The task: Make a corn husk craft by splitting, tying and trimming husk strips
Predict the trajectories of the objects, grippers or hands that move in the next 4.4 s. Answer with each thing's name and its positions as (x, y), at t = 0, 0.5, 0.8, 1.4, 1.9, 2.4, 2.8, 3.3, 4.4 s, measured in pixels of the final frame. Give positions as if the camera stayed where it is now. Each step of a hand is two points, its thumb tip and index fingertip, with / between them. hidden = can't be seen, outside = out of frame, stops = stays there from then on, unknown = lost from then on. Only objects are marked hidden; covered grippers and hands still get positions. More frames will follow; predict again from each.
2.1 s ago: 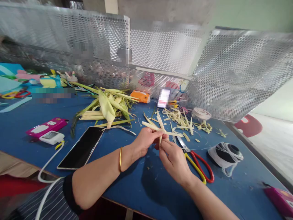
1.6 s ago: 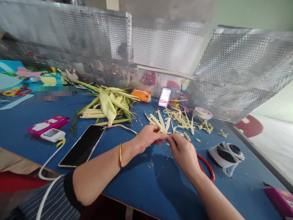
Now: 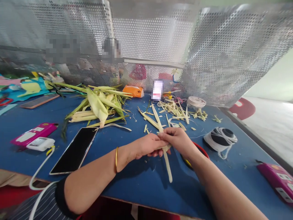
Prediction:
crossed corn husk strips: (164, 145) (165, 147) (164, 147) (162, 135) (161, 133) (156, 125) (155, 124) (157, 125) (162, 137)
left hand: (173, 142)/(170, 154) (174, 146)/(170, 156) (174, 147)/(172, 157) (166, 126)/(167, 140) (164, 129)/(165, 137) (163, 127)/(163, 127) (161, 126)/(160, 127) (161, 128)/(162, 128) (166, 136)/(164, 143)
right hand: (158, 132)/(163, 142) (161, 129)/(165, 137) (159, 131)/(166, 140) (165, 124)/(165, 131) (172, 120)/(171, 123) (157, 133)/(159, 143) (157, 135)/(159, 145) (160, 130)/(161, 137) (165, 124)/(167, 131)

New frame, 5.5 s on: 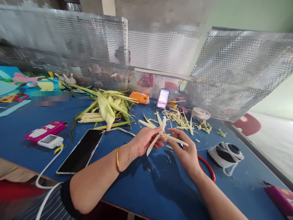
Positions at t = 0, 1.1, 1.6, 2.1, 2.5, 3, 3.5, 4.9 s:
crossed corn husk strips: (162, 133) (168, 151) (169, 156) (164, 132) (162, 130) (164, 134) (164, 133) (163, 135)
left hand: (162, 128)/(166, 136) (173, 150)/(173, 156) (174, 160)/(175, 167) (168, 135)/(170, 132) (166, 133)/(166, 128) (170, 134)/(169, 133) (165, 131)/(168, 133) (167, 135)/(169, 136)
right hand: (169, 139)/(169, 131) (174, 133)/(174, 128) (166, 141)/(165, 146) (159, 144)/(160, 151) (163, 139)/(164, 149) (174, 133)/(173, 134) (186, 129)/(176, 136) (166, 142)/(163, 140)

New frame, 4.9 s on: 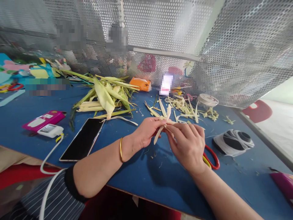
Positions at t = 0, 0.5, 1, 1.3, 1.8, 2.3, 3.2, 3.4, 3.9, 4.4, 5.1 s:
crossed corn husk strips: (165, 123) (171, 126) (166, 124) (164, 122) (170, 128) (168, 123) (169, 126) (170, 127) (170, 128) (171, 131) (178, 142)
left hand: (171, 122)/(172, 124) (173, 127)/(175, 128) (168, 122)/(168, 123) (164, 122)/(162, 120) (172, 130)/(172, 130) (168, 123)/(168, 122) (168, 128)/(165, 124) (169, 129)/(166, 125) (170, 130)/(168, 126) (171, 133)/(170, 131) (184, 145)/(174, 148)
right hand: (169, 130)/(166, 128) (176, 124)/(176, 129) (172, 125)/(173, 121) (172, 128)/(166, 127) (175, 126)/(177, 132) (176, 126)/(176, 126) (175, 125)/(174, 128) (174, 127)/(173, 130) (172, 128)/(174, 130) (174, 126)/(171, 129) (174, 122)/(175, 129)

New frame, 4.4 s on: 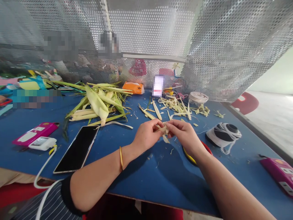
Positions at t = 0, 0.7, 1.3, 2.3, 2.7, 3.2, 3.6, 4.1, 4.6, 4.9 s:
crossed corn husk strips: (165, 131) (172, 141) (167, 132) (156, 120) (156, 124) (159, 124) (159, 123) (160, 128) (164, 137) (165, 146)
left hand: (164, 133)/(164, 131) (176, 143)/(168, 147) (168, 132)/(169, 139) (163, 126)/(163, 125) (163, 120)/(159, 120) (163, 124)/(163, 123) (166, 121)/(159, 128) (165, 122)/(162, 131) (173, 137)/(167, 143) (176, 139)/(173, 151)
right hand: (166, 126)/(165, 129) (166, 122)/(168, 128) (168, 118)/(166, 125) (156, 129)/(160, 138) (155, 136)/(158, 146) (162, 126)/(163, 134) (164, 128)/(167, 137) (169, 119)/(167, 125) (168, 122)/(168, 125) (160, 131)/(163, 137)

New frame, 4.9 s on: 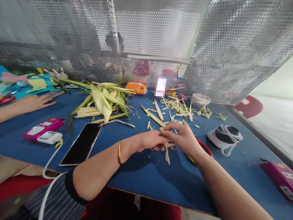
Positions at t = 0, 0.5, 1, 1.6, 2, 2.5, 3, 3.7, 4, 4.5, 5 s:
crossed corn husk strips: (166, 145) (167, 144) (167, 129) (163, 123) (162, 123) (164, 128) (164, 134) (160, 120) (160, 121) (159, 119) (160, 123)
left hand: (176, 139)/(173, 150) (180, 142)/(175, 154) (169, 125)/(170, 128) (163, 120)/(166, 124) (165, 121)/(167, 125) (169, 128)/(168, 131) (171, 134)/(171, 138) (166, 123)/(166, 120) (166, 123)/(164, 120) (161, 120)/(164, 119) (162, 123)/(162, 122)
right hand: (161, 130)/(164, 136) (168, 126)/(169, 132) (179, 116)/(176, 116) (166, 125)/(166, 132) (165, 124)/(165, 129) (162, 129)/(161, 130) (168, 123)/(168, 126) (159, 130)/(162, 137) (160, 131)/(164, 139) (167, 124)/(166, 122) (161, 131)/(161, 140)

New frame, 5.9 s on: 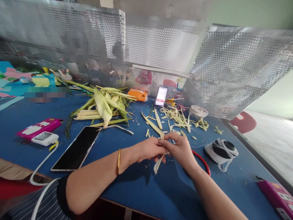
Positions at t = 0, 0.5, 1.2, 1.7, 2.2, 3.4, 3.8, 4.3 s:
crossed corn husk strips: (163, 150) (165, 145) (165, 143) (161, 134) (161, 138) (165, 154) (162, 139) (159, 135)
left hand: (173, 152)/(168, 157) (171, 136)/(169, 147) (170, 139)/(169, 144) (166, 131)/(165, 136) (167, 135)/(165, 140) (173, 154)/(169, 160) (164, 138)/(165, 144) (166, 138)/(167, 139)
right hand: (161, 140)/(163, 145) (176, 128)/(173, 127) (170, 131)/(170, 135) (164, 135)/(163, 138) (166, 137)/(164, 139) (166, 137)/(170, 142) (165, 140)/(164, 143) (160, 144)/(156, 145)

